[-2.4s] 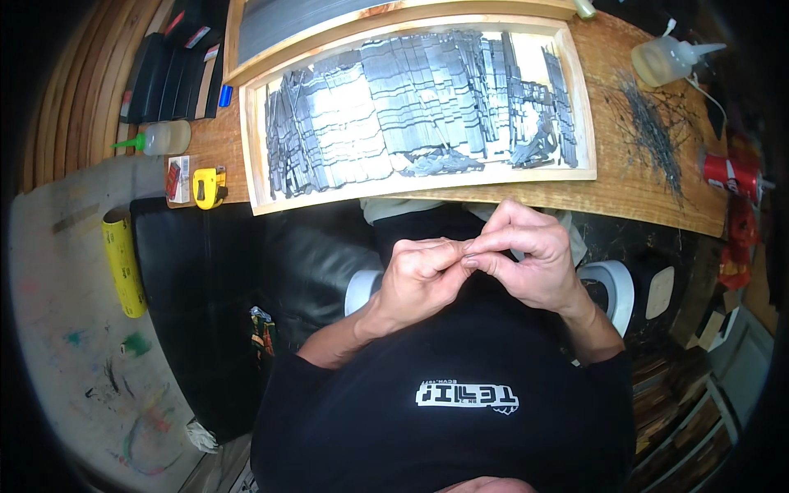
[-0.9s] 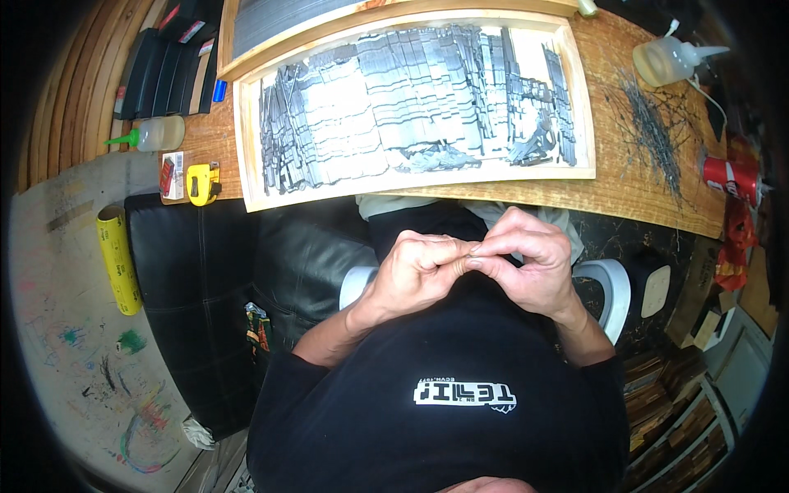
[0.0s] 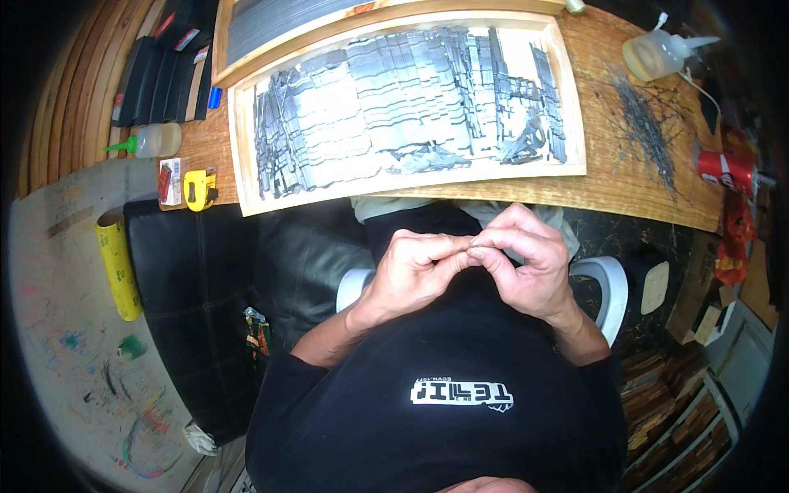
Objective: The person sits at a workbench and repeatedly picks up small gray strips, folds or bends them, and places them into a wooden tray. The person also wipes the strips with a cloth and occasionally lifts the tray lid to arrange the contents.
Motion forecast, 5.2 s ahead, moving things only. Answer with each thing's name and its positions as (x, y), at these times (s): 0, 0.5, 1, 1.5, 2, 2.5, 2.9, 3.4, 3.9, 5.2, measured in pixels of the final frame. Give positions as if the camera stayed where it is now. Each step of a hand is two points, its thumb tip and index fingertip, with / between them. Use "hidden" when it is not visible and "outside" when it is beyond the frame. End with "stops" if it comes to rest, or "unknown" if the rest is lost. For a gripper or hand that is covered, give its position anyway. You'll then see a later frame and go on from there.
flat stack of gray strips: hidden (666, 186) (501, 201) (485, 228) (473, 248) (472, 250) (472, 251) (471, 252) (470, 253) (465, 249)
left hand: (473, 255)/(480, 239) (492, 236)/(503, 214) (496, 198)/(512, 186) (473, 253)/(467, 257) (474, 251)/(474, 248) (472, 260)/(474, 254) (471, 260)/(477, 248) (473, 261)/(477, 245) stops
right hand: (475, 249)/(476, 244) (678, 163)/(679, 153) (496, 209)/(498, 188) (461, 255)/(461, 242) (462, 257)/(463, 241) (467, 257)/(467, 246) (467, 259)/(467, 245) (471, 259)/(473, 246) stops

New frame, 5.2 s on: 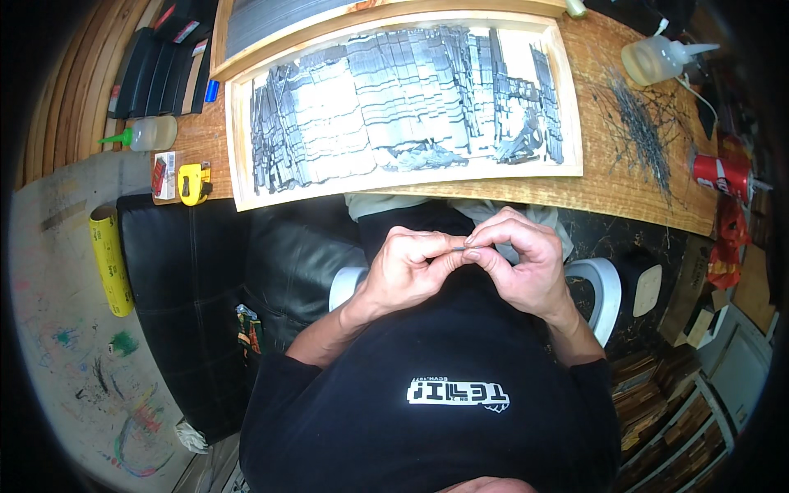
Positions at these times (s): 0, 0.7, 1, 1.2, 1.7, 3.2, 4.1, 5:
flat stack of gray strips: (461, 248) (632, 217) (496, 210) (503, 191) hidden hidden hidden hidden
left hand: (470, 258)/(476, 240) (473, 249)/(482, 237) (507, 228)/(520, 206) (497, 200)/(516, 176) (466, 251)/(469, 241) (467, 255)/(468, 251) (464, 256)/(471, 246) (471, 254)/(469, 254)
right hand: (468, 252)/(476, 244) (652, 191)/(657, 180) (515, 212)/(522, 201) (504, 200)/(508, 182) (459, 250)/(459, 235) (461, 255)/(465, 242) (460, 255)/(464, 244) (466, 250)/(465, 235)

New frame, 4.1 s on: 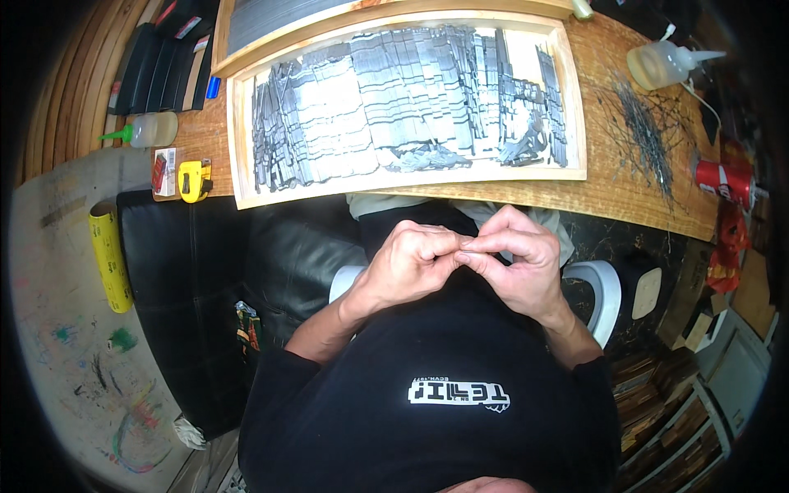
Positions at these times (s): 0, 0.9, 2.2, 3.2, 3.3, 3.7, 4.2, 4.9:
flat stack of gray strips: hidden hidden hidden (664, 183) (668, 191) (581, 220) (477, 251) (515, 236)
left hand: (465, 257)/(473, 248) (472, 256)/(471, 255) (474, 257)/(478, 247) (478, 242)/(489, 222) (489, 240)/(498, 221) (504, 210)/(517, 200) (487, 243)/(486, 247) (480, 219)/(497, 203)
right hand: (462, 257)/(466, 246) (468, 252)/(468, 237) (469, 251)/(472, 242) (675, 144)/(676, 142) (677, 156)/(677, 151) (509, 222)/(515, 213) (490, 268)/(503, 253) (506, 260)/(521, 268)

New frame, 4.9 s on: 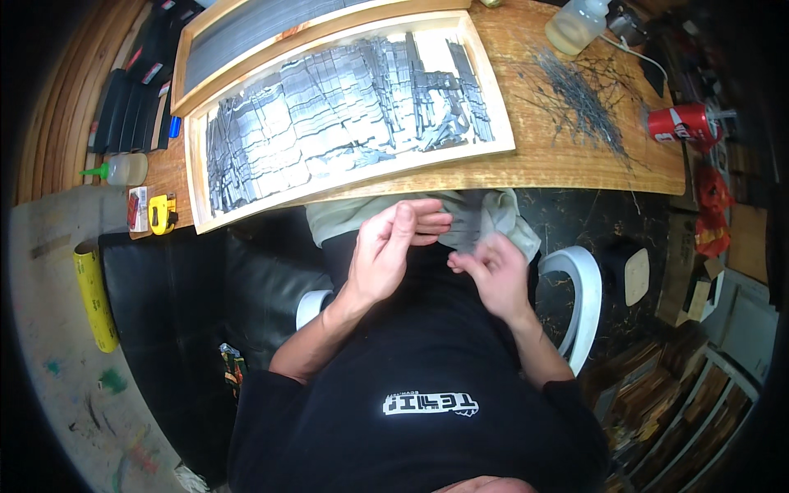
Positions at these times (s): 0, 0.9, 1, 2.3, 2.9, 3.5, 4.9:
flat stack of gray strips: (466, 232) (445, 240) (446, 239) outside hidden hidden hidden
left hand: (414, 211)/(437, 199) (452, 226)/(455, 225) (453, 228)/(456, 226) (369, 79)/(348, 41) (407, 51)/(385, 6) (406, 49)/(385, 4) (308, 138)/(300, 124)
right hand: (462, 258)/(479, 262) (442, 281)/(461, 280) (443, 281)/(460, 272) outside outside outside (400, 71)/(413, 74)

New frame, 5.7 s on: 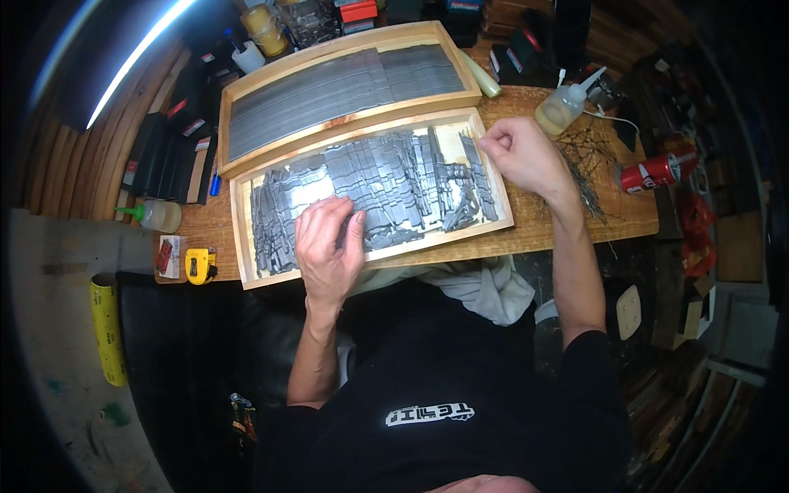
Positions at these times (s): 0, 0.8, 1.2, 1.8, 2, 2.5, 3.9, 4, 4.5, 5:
thin bunch of gray strips: hidden (439, 166) (450, 139) (390, 277) (416, 274) (400, 262) (436, 162) (439, 161) (453, 167) (453, 169)
left hand: (359, 215)/(352, 203) (359, 214)/(351, 205) (360, 195)/(352, 171) (341, 256)/(362, 247) (356, 244)/(376, 232) (362, 237)/(374, 223) (420, 173)/(419, 169) (421, 173)/(421, 169) (435, 173)/(438, 169) (438, 175)/(441, 172)
right hand: (483, 142)/(486, 152) (431, 155)/(449, 172) (448, 142)/(457, 159) (407, 287)/(418, 271) (433, 289)/(435, 275) (437, 284)/(437, 271) (525, 177)/(527, 164) (525, 177)/(527, 167) stops

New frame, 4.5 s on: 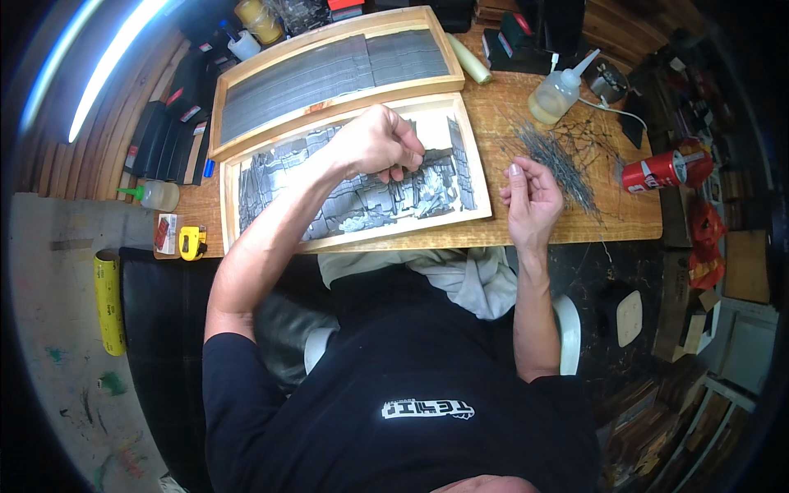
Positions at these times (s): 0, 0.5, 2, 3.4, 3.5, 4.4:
long bundle of dark gray strips: (461, 165) (461, 165) (461, 165) (461, 165) (461, 165) (509, 175)
left hand: (415, 159)/(419, 155) (418, 162)/(422, 159) (416, 171)/(419, 166) (412, 173)/(418, 170) (411, 173)/(418, 170) (403, 187)/(404, 162)
right hand: (513, 167)/(513, 161) (513, 167)/(512, 161) (464, 165)/(469, 161) (495, 135)/(495, 152) (486, 129)/(490, 142) (520, 134)/(511, 134)

